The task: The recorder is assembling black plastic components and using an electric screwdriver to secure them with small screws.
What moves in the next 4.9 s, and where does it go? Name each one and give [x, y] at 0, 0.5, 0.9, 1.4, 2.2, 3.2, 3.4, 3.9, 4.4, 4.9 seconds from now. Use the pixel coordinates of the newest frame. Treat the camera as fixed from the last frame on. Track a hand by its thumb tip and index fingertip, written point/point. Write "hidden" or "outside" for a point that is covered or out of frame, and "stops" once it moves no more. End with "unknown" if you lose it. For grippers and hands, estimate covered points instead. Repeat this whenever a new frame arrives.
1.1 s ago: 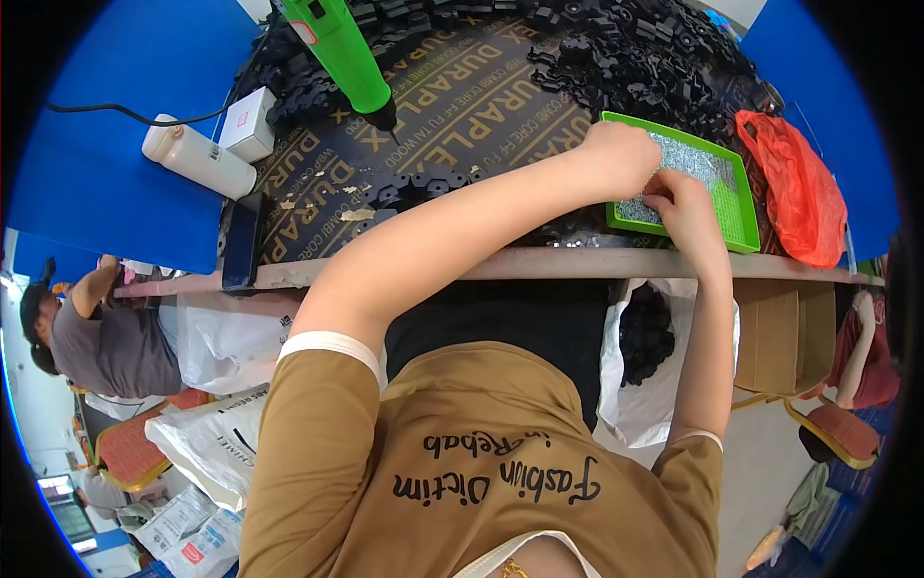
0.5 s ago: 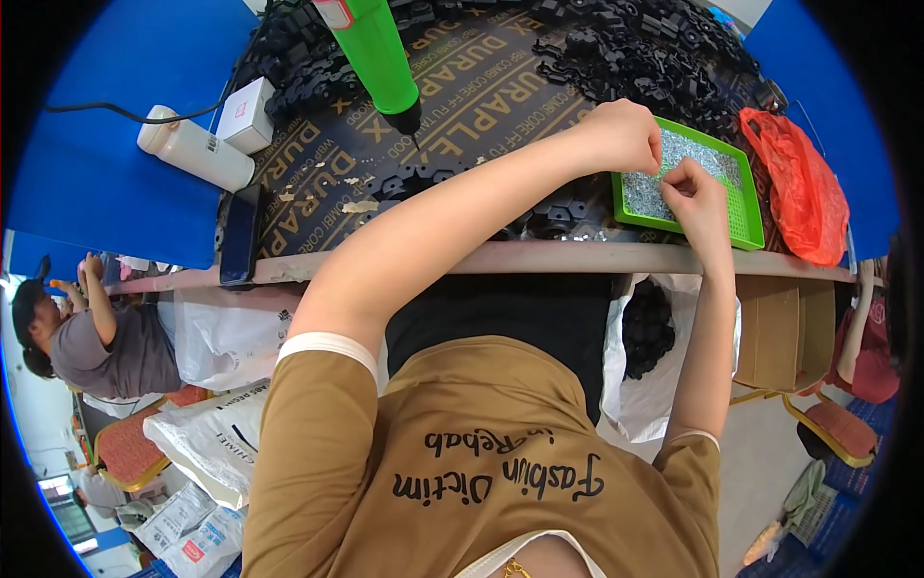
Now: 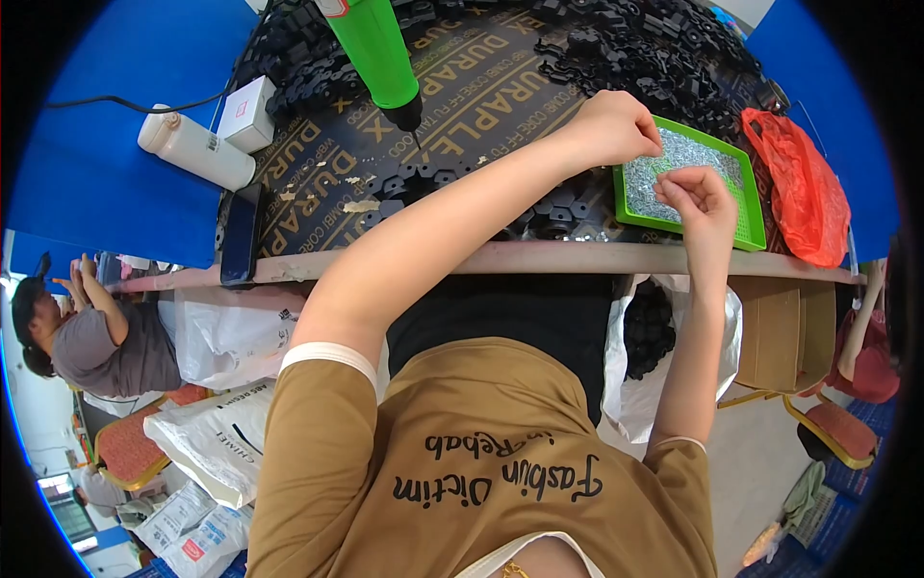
small silver screws: [661, 149] [567, 190] [496, 278] [497, 277] [522, 273] [544, 200] hidden hidden hidden hidden
small silver screws: [660, 178] [600, 211] [600, 207] [593, 205] hidden [607, 193] [600, 179] hidden hidden hidden
left hand: [654, 158]/[653, 150] [563, 185]/[561, 187] [490, 275]/[490, 274] [490, 273]/[490, 274] [514, 271]/[517, 274] [534, 200]/[530, 196] [537, 206]/[535, 202] [536, 214]/[539, 203] [627, 145]/[629, 144] [556, 93]/[553, 87]
right hand: [665, 182]/[667, 176] [610, 213]/[612, 208] [608, 208]/[610, 207] [605, 209]/[605, 206] [594, 239]/[588, 227] [618, 203]/[619, 195] [611, 185]/[612, 179] [600, 184]/[597, 174] [666, 195]/[667, 188] [649, 167]/[649, 162]

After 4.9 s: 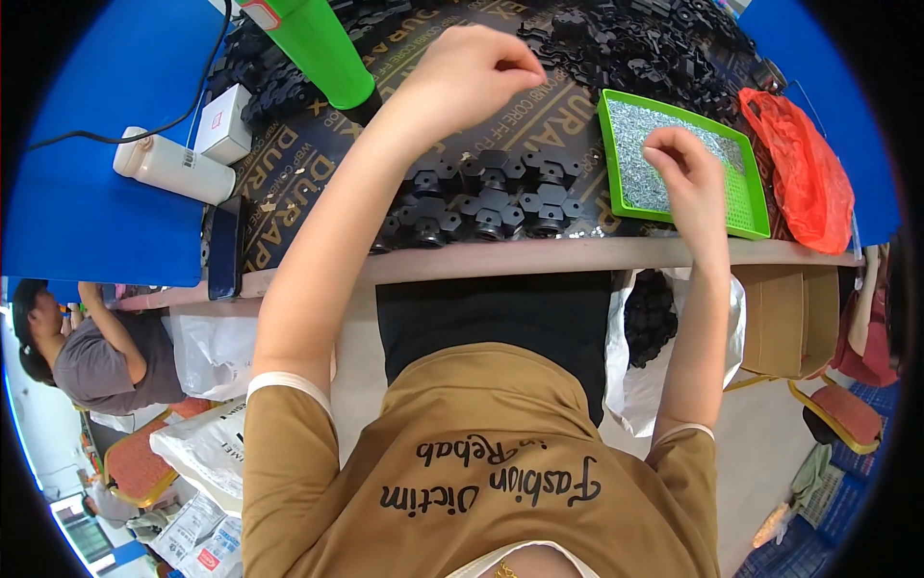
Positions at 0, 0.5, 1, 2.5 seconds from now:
left hand: [537, 80]/[534, 73] [438, 159]/[445, 150] [632, 156]/[631, 154] [456, 195]/[457, 191]
right hand: [642, 154]/[642, 149] [541, 153]/[541, 146] [658, 193]/[662, 178] [522, 224]/[516, 204]

